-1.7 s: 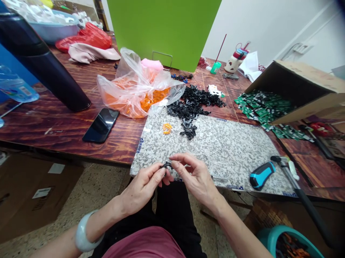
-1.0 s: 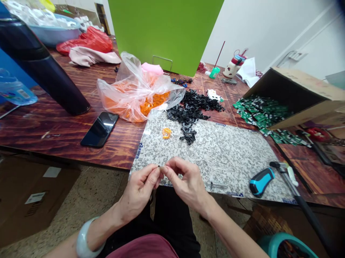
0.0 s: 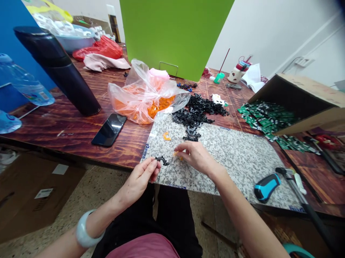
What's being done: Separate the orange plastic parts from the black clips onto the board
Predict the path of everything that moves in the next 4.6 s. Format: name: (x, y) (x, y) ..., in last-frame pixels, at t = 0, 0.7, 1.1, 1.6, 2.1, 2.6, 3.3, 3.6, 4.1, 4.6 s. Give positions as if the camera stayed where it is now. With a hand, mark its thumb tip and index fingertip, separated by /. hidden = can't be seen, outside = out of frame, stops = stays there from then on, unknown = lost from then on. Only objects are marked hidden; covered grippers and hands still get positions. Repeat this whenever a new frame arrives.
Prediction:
black plastic clip: (162, 160) (173, 174) (169, 168) (171, 171) (172, 170) (172, 172) (174, 180) (173, 180) stops
orange plastic part: (175, 153) (181, 159) (184, 159) (175, 172) (176, 172) (175, 174) (175, 183) (174, 183) (173, 184) (173, 186)
left hand: (161, 161)/(161, 170) (169, 176)/(170, 187) (168, 174)/(169, 179) (172, 177)/(173, 180) (171, 177)/(174, 183) (170, 178)/(172, 184) (169, 185)/(174, 191) (168, 186)/(171, 194) (169, 189)/(175, 184) (167, 188)/(169, 195)
right hand: (177, 152)/(175, 152) (182, 165)/(182, 168) (187, 162)/(188, 164) (182, 175)/(181, 176) (182, 175)/(181, 176) (180, 177)/(180, 177) (177, 184)/(173, 180) (176, 183)/(173, 183) (179, 184)/(175, 180) (178, 187)/(177, 188)

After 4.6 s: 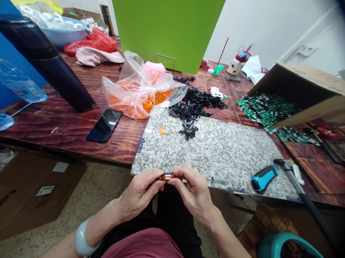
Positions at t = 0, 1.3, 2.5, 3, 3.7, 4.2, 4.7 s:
black plastic clip: (167, 175) (162, 178) hidden (166, 186) (178, 190) (232, 222) hidden
orange plastic part: (167, 178) (163, 179) (155, 179) (166, 189) (177, 193) (232, 218) hidden
small hammer with black handle: (304, 197) (284, 185) (179, 194) (292, 171) (291, 168) stops
left hand: (163, 181)/(165, 188) (161, 182)/(163, 187) (162, 184)/(162, 190) (161, 193)/(169, 189) (171, 197)/(178, 193) (195, 215)/(197, 196) (180, 212)/(182, 205)
right hand: (173, 179)/(172, 181) (277, 178)/(269, 173) (178, 194)/(171, 189) (265, 148)/(266, 149) (228, 178)/(225, 166) (237, 224)/(233, 224) outside

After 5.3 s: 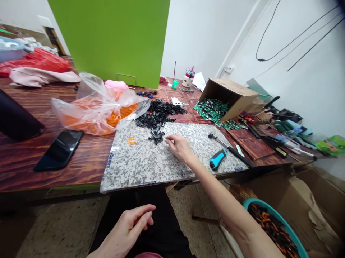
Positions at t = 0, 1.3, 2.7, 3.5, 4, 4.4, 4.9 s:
black plastic clip: hidden (137, 170) (138, 171) (135, 175) (133, 183) (134, 187) (139, 193)
left hand: (150, 213)/(155, 208) (135, 173)/(142, 175) (135, 177)/(140, 189) (132, 179)/(139, 186) (135, 186)/(139, 196) (135, 191)/(137, 206) (142, 195)/(140, 213)
right hand: (167, 141)/(165, 141) (182, 148)/(183, 150) (141, 181)/(140, 186) (142, 180)/(142, 183) (142, 184)/(145, 185) (140, 193)/(146, 187) (142, 205)/(150, 204)

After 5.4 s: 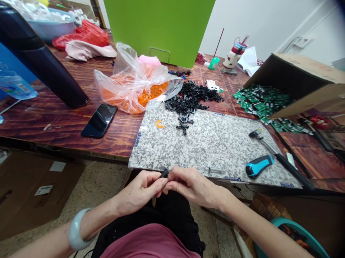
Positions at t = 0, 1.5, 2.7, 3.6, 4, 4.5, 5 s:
black plastic clip: (164, 173) (162, 169) (160, 162) (160, 168) (160, 177) (164, 176) (160, 174)
left hand: (169, 180)/(165, 196) (162, 169)/(162, 187) (160, 165)/(162, 180) (159, 171)/(160, 185) (163, 183)/(164, 199) (163, 173)/(164, 190) (158, 166)/(161, 179)
right hand: (167, 185)/(171, 189) (169, 171)/(164, 165) (163, 176)/(159, 180) (165, 174)/(169, 180) (166, 183)/(174, 184) (169, 186)/(172, 174) (165, 178)/(166, 178)

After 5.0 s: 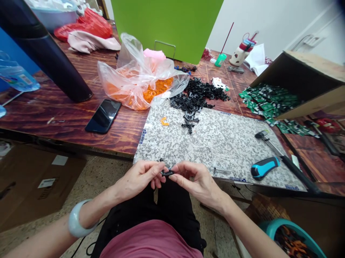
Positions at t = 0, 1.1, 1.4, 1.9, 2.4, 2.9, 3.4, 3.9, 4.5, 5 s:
black plastic clip: (167, 172) (160, 159) (160, 149) (156, 147) (161, 151) (162, 153) (163, 155) (165, 160) (165, 164) (164, 168)
orange plastic part: (164, 122) (164, 122) (164, 122) (169, 130) (163, 152) (164, 154) (164, 156) (164, 162) (165, 167) (163, 171)
left hand: (165, 165)/(167, 177) (161, 164)/(162, 178) (154, 147)/(159, 161) (162, 153)/(160, 157) (166, 158)/(163, 167) (166, 159)/(163, 170) (165, 162)/(163, 173) (165, 166)/(165, 176) (163, 172)/(166, 180) (162, 176)/(162, 185)
right hand: (172, 177)/(172, 177) (166, 159)/(165, 167) (169, 116)/(164, 113) (173, 130)/(172, 130) (172, 153)/(167, 150) (173, 155)/(166, 153) (173, 157)/(167, 157) (170, 163)/(166, 157) (170, 167)/(167, 167) (170, 171)/(166, 173)

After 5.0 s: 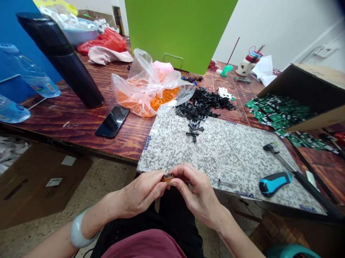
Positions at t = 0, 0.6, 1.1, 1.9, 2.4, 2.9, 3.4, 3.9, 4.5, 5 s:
black plastic clip: (168, 176) (169, 179) (170, 179) (174, 178) (175, 180) (176, 192) (180, 202) (180, 201) (181, 201) (222, 219)
orange plastic part: (167, 179) (168, 182) (169, 182) (174, 180) (175, 184) (175, 196) (179, 208) (178, 205) (183, 202) (226, 218)
left hand: (165, 184)/(164, 193) (165, 186)/(165, 195) (167, 186)/(168, 194) (168, 182)/(175, 179) (168, 185)/(175, 182) (169, 197)/(174, 199) (171, 208)/(176, 205) (169, 203)/(179, 199) (178, 204)/(178, 214) (184, 219)/(185, 222)
right hand: (173, 180)/(169, 181) (174, 184)/(171, 184) (175, 183)/(172, 183) (179, 184)/(177, 177) (176, 188)/(175, 180) (176, 197)/(174, 195) (182, 212)/(180, 199) (182, 213)/(183, 200) (186, 216)/(186, 204) (234, 226)/(232, 219)

